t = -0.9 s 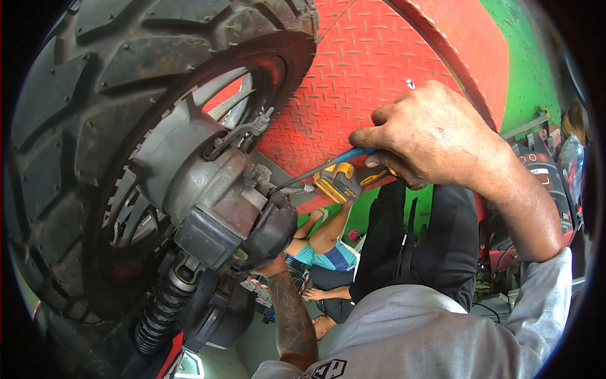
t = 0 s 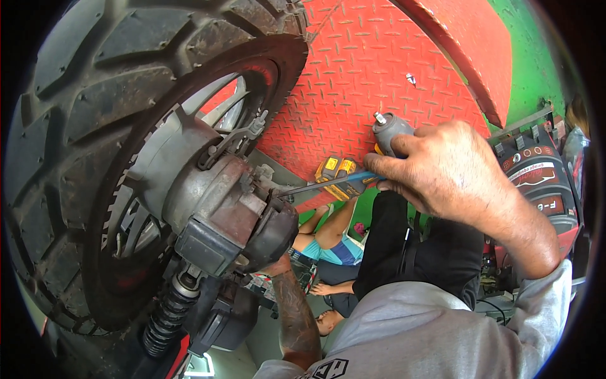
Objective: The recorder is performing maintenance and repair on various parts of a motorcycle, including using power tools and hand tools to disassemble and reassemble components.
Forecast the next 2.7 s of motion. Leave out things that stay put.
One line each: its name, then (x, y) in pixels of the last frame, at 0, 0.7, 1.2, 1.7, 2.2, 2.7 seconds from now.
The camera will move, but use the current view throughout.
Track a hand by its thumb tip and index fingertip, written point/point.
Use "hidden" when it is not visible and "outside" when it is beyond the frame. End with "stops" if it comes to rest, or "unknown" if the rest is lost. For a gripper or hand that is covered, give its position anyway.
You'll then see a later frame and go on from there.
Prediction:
blue-handled screwdriver: (339, 180) (339, 186) (390, 92) (397, 99) stops
black and grey transmission cover: (271, 234) (270, 238) (263, 230) (265, 182) (271, 210) (290, 207)
left hand: (247, 249)/(247, 236) (252, 247)/(249, 237) (234, 262)/(242, 232) (234, 254)/(245, 216) (238, 235)/(241, 208) (260, 230)/(266, 205)
right hand: (398, 188)/(382, 161) (390, 193)/(373, 169) (449, 121)/(437, 93) (333, 182)/(342, 132) (282, 172)/(287, 135) (334, 180)/(335, 147)

